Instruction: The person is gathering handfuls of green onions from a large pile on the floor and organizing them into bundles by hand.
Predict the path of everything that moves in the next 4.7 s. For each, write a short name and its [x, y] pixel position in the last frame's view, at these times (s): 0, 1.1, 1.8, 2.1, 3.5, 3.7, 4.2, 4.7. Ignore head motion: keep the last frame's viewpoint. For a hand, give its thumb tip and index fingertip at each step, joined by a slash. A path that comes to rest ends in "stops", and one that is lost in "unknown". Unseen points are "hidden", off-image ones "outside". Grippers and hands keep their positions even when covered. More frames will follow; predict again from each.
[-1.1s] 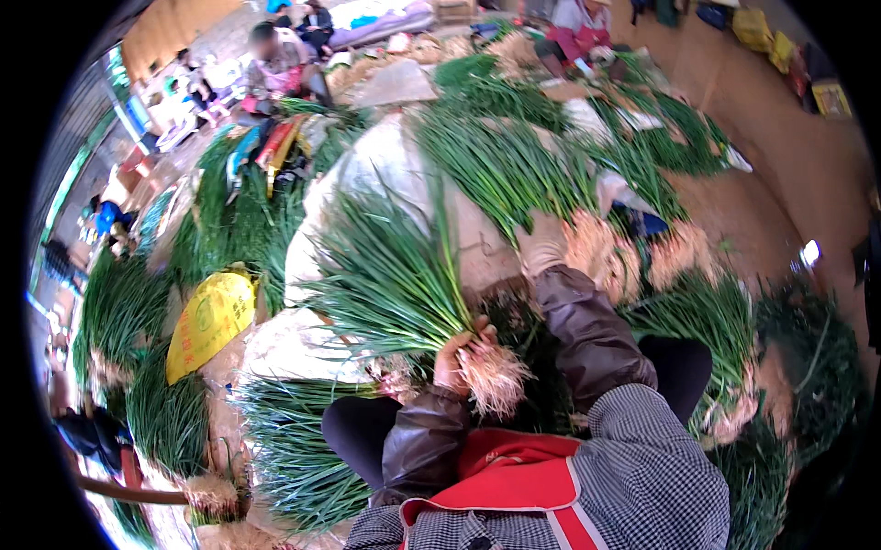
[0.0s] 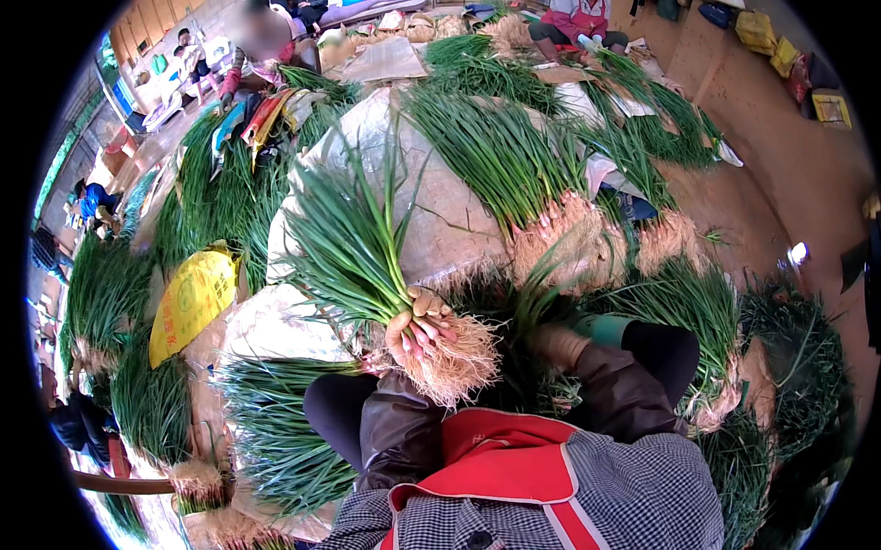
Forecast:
large bunch of green onions: [374, 268] [407, 283] [407, 272] [407, 285] [366, 269] [358, 280] [363, 275] [377, 276]
handful of green onions: hidden hidden hidden hidden [513, 156] [491, 141] [452, 178] [448, 174]
left hand: [408, 314]/[418, 295] [450, 321]/[465, 306] [457, 325]/[473, 317] [450, 326]/[464, 301] [402, 280]/[406, 255] [401, 293]/[408, 268] [410, 295]/[422, 276] [434, 300]/[445, 285]
right hand: [551, 345]/[546, 341] [482, 293]/[467, 311] [465, 275]/[462, 271] [471, 267]/[471, 268] [540, 215]/[552, 187] [548, 158]/[548, 130] [486, 250]/[480, 213] [480, 234]/[491, 215]

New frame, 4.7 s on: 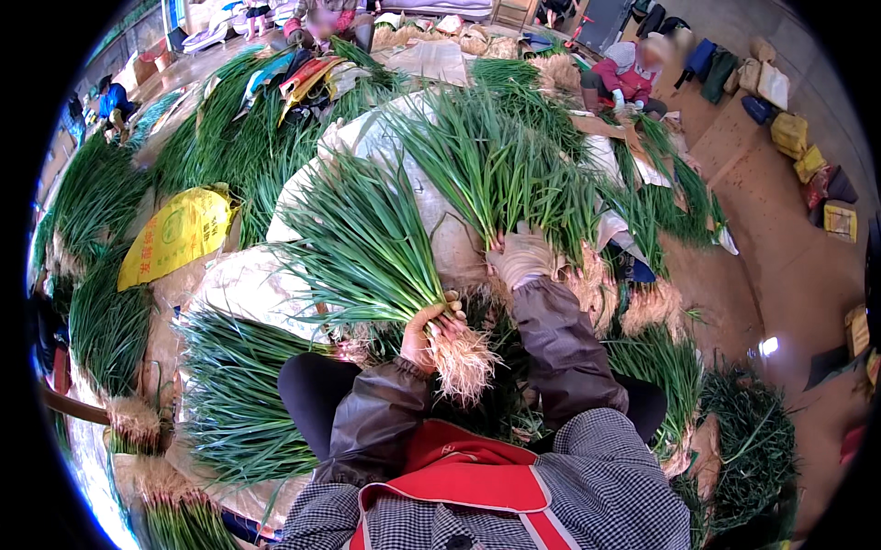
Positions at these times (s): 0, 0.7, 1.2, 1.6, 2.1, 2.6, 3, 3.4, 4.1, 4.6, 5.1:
large bunch of green onions: [390, 268] [405, 274] [415, 272] [402, 268] [395, 269] [407, 272] [399, 277] [404, 273] [409, 275] [394, 267] [393, 263]
left hand: [440, 307]/[453, 295] [452, 321]/[469, 310] [451, 325]/[469, 319] [440, 316]/[456, 303] [445, 311]/[464, 306] [446, 317]/[466, 312] [440, 319]/[462, 317] [444, 324]/[471, 323] [469, 332]/[485, 336] [440, 306]/[457, 298] [450, 316]/[472, 308]
right hand: [496, 255]/[510, 241] [478, 302]/[476, 273] [491, 271]/[496, 280] [497, 313]/[499, 309] [488, 285]/[497, 280] [481, 295]/[469, 275] [490, 259]/[480, 255] [453, 272]/[466, 254] [497, 324]/[504, 323] [486, 257]/[494, 259] [488, 326]/[478, 314]

